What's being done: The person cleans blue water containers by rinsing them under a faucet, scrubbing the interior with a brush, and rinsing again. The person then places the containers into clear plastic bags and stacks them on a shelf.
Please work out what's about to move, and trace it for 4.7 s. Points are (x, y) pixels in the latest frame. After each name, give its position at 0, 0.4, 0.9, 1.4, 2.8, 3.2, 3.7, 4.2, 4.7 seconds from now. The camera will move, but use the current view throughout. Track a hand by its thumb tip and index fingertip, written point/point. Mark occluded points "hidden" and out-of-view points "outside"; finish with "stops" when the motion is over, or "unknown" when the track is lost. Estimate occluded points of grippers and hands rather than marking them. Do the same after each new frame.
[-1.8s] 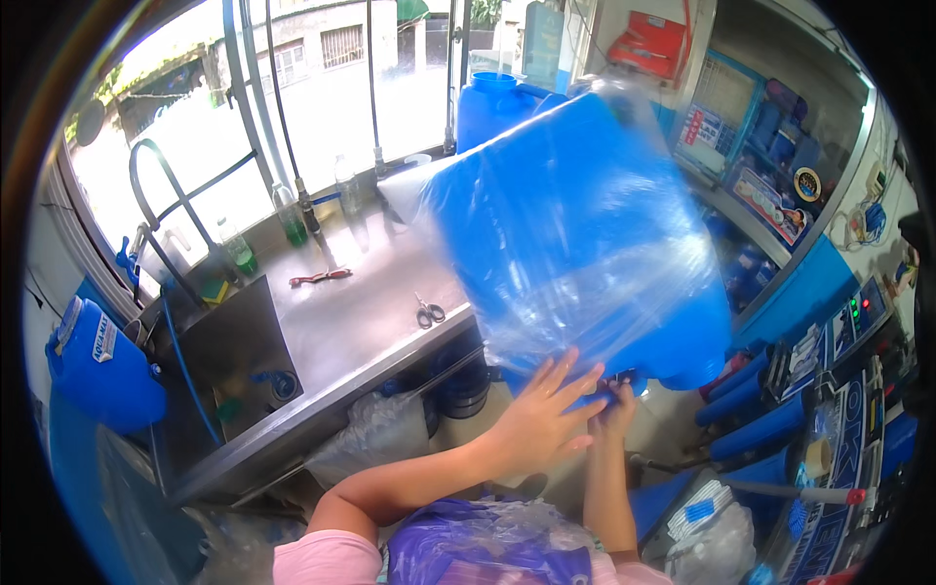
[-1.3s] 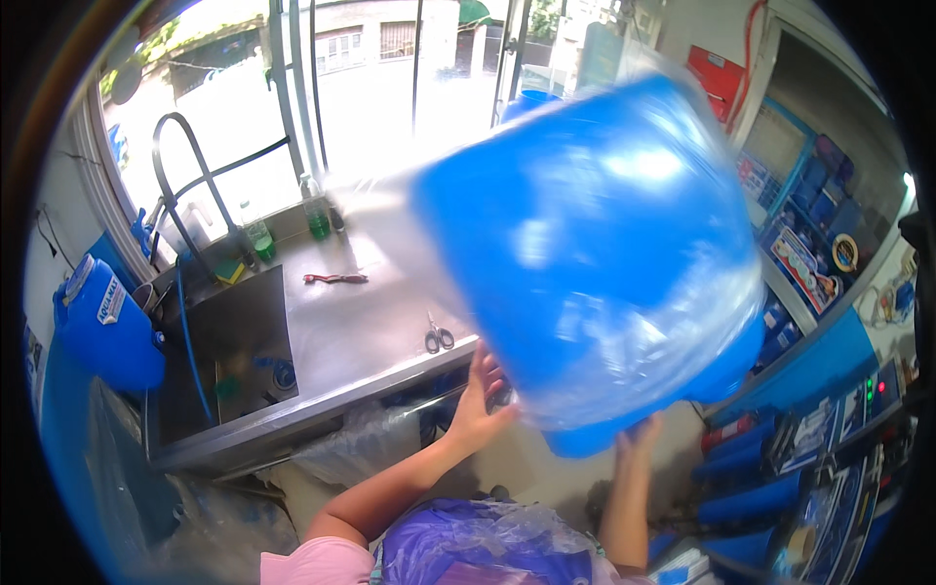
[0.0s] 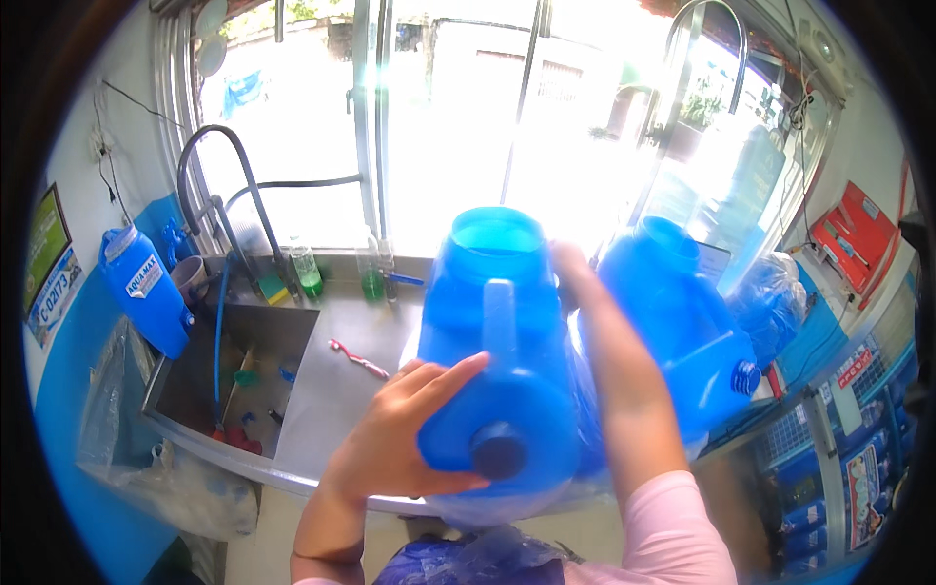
blue water container half covered in a clear bag: (497, 366) (487, 349) (492, 355) (515, 358) (511, 340) stops
blue water container tied in a clear bag: (768, 304) (768, 304) (768, 304) (768, 304) (768, 304) (768, 304) (768, 304) (768, 304) (724, 321)
black-handled scissors: (420, 487) (420, 487) (420, 487) (420, 487) (368, 311) (389, 325) hidden hidden hidden
left hand: (485, 474)/(490, 354) (471, 466)/(472, 342) (475, 458)/(480, 335) (517, 431)/(500, 326) (368, 322)/(372, 306) (372, 395)/(375, 383) (705, 485)/(701, 493) (718, 373)/(720, 358) (671, 355)/(670, 357)
right hand: (539, 245)/(539, 238) (508, 280)/(509, 274) (510, 269)/(509, 261) (583, 315)/(582, 268) (527, 427)/(511, 397) (534, 454)/(519, 436) (711, 508)/(713, 483) (749, 462)/(748, 448) (766, 402)/(771, 385)

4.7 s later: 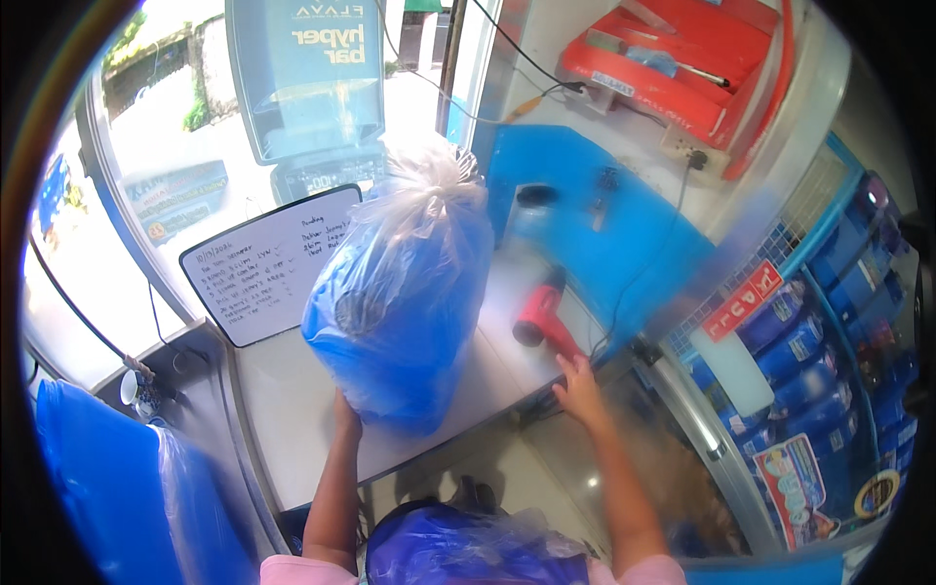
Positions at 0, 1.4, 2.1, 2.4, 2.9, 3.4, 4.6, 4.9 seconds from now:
blue water container tied in a clear bag: (398, 300) (465, 307) stops
metal-framed glass door: (753, 424) (748, 453) (734, 441) (726, 482) outside outside outside hidden
left hand: (339, 380)/(353, 373) (411, 476)/(408, 453) (397, 573)/(400, 556) outside/(385, 572) outside outside (605, 471)/(617, 466) (607, 446)/(619, 440)
right hand: (557, 386)/(560, 356) (660, 353)/(661, 349) (626, 381)/(631, 377) (579, 485)/(588, 474) outside unknown

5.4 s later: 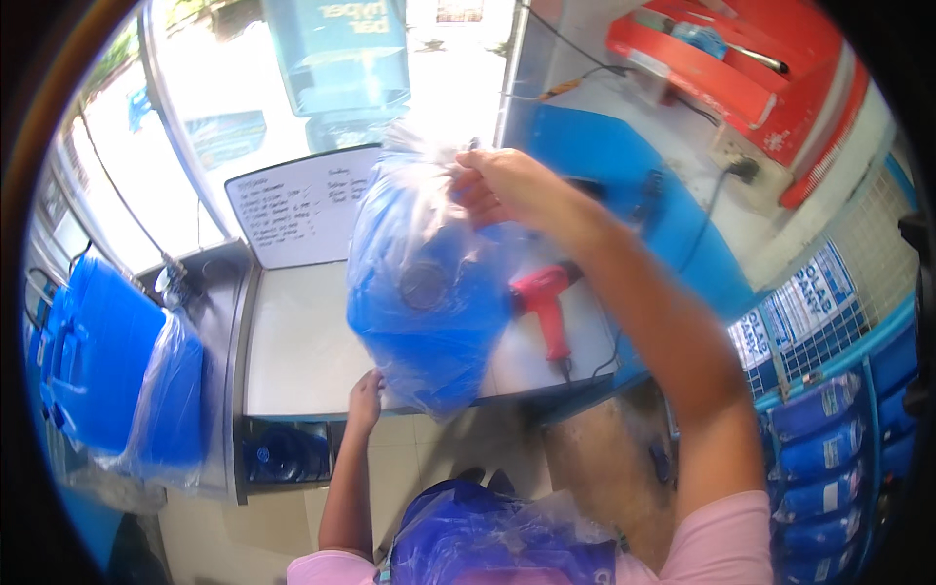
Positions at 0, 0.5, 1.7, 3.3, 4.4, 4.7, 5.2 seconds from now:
blue water container tied in a clear bag: (429, 278) (475, 267) (601, 458) outside hidden hidden outside
left hand: (376, 378)/(384, 383) (432, 375)/(436, 383) (497, 398)/(518, 405) (764, 571)/(754, 575) unknown
right hand: (460, 143)/(455, 176) (428, 180)/(444, 140) (664, 524)/(682, 496) outside unknown

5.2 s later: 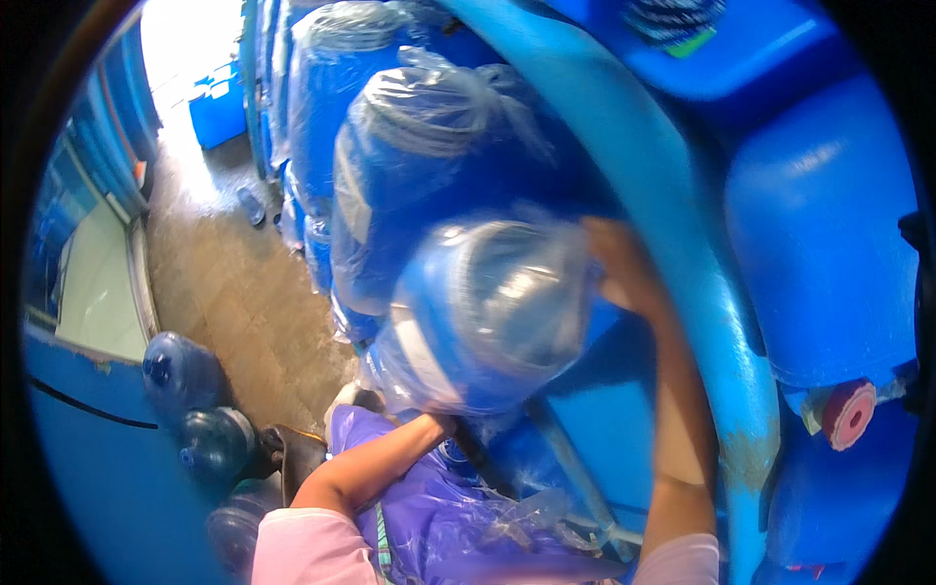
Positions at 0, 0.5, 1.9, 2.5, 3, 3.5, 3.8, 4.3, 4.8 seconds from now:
blue water container tied in a clear bag: (483, 314) (503, 328) hidden hidden hidden hidden hidden hidden hidden
right hand: (599, 273)/(583, 239) (614, 335)/(597, 272) (138, 147)/(130, 152) unknown

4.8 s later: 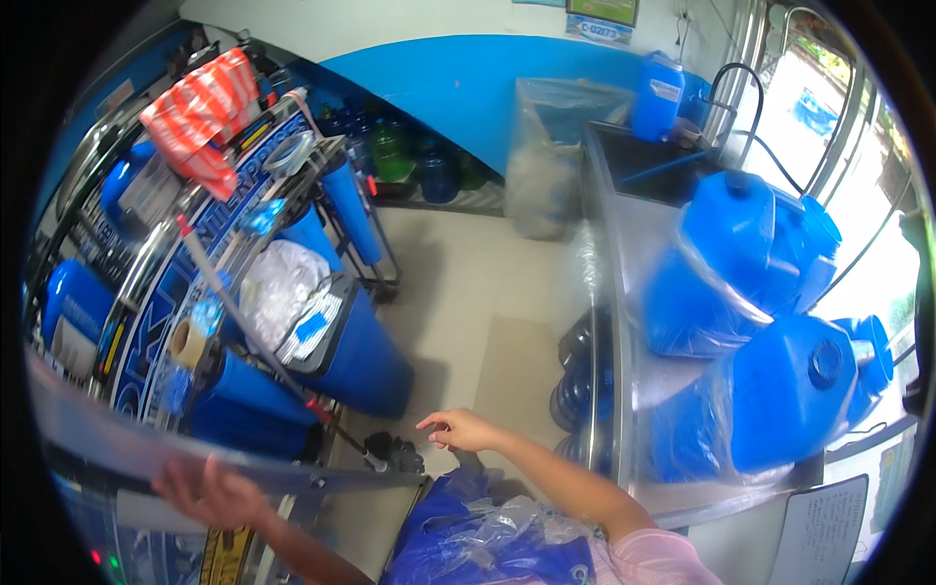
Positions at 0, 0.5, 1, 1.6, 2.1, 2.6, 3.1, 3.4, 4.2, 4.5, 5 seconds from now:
blue water container with Aqua-Max label: (660, 98) (660, 98) (660, 98) (660, 98) (666, 111) (658, 101) (662, 151) (653, 198) (638, 191) (637, 168) (642, 161)
yellow and green sponge: hidden hidden hidden hidden (665, 67) (677, 71) hidden hidden (651, 210) (651, 210) hidden
left hand: (208, 472)/(205, 454) (365, 221)/(367, 214) (486, 142)/(487, 139) (601, 95)/(608, 94) (659, 63)/(670, 60) (667, 67)/(668, 66) (669, 110)/(672, 109) (653, 156)/(659, 153) (634, 143)/(637, 141) (643, 131)/(650, 127) (628, 167)/(634, 170)
right hand: (430, 439)/(419, 428) (474, 281)/(466, 273) (612, 179)/(613, 170) (663, 124)/(676, 110) (690, 92)/(710, 84) (654, 101)/(674, 91) (641, 143)/(677, 152) (644, 202)/(675, 202) (614, 190)/(629, 190) (600, 186)/(615, 184) (557, 222)/(574, 223)

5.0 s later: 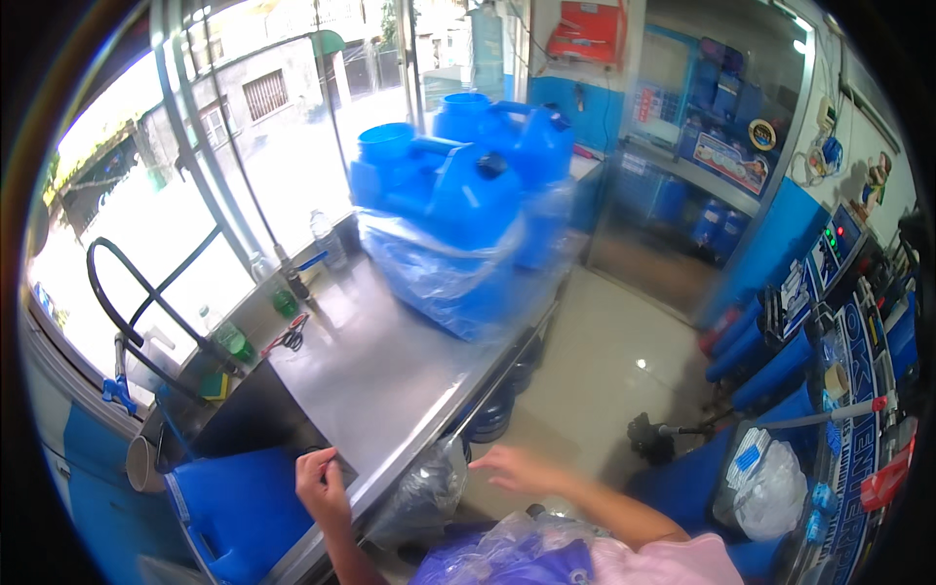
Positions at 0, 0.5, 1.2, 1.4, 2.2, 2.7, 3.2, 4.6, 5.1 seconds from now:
blue water container with Aqua-Max label: (241, 512) (241, 512) (241, 512) (241, 512) (241, 512) (241, 512) (241, 512) (235, 478) (244, 459)
left hand: (332, 465)/(332, 452) (551, 350)/(559, 339) (642, 245)/(646, 242) (652, 241)/(655, 238) (693, 237)/(692, 235) (641, 219)/(638, 207) (537, 344)/(517, 321) (220, 464)/(214, 470) (235, 431)/(226, 430)
right hand: (490, 481)/(472, 465) (602, 423)/(590, 403) (726, 292)/(726, 281) (772, 279)/(773, 273) (823, 263)/(823, 265) (681, 265)/(668, 249) (575, 318)/(555, 299) (206, 414)/(194, 398) (235, 418)/(225, 394)

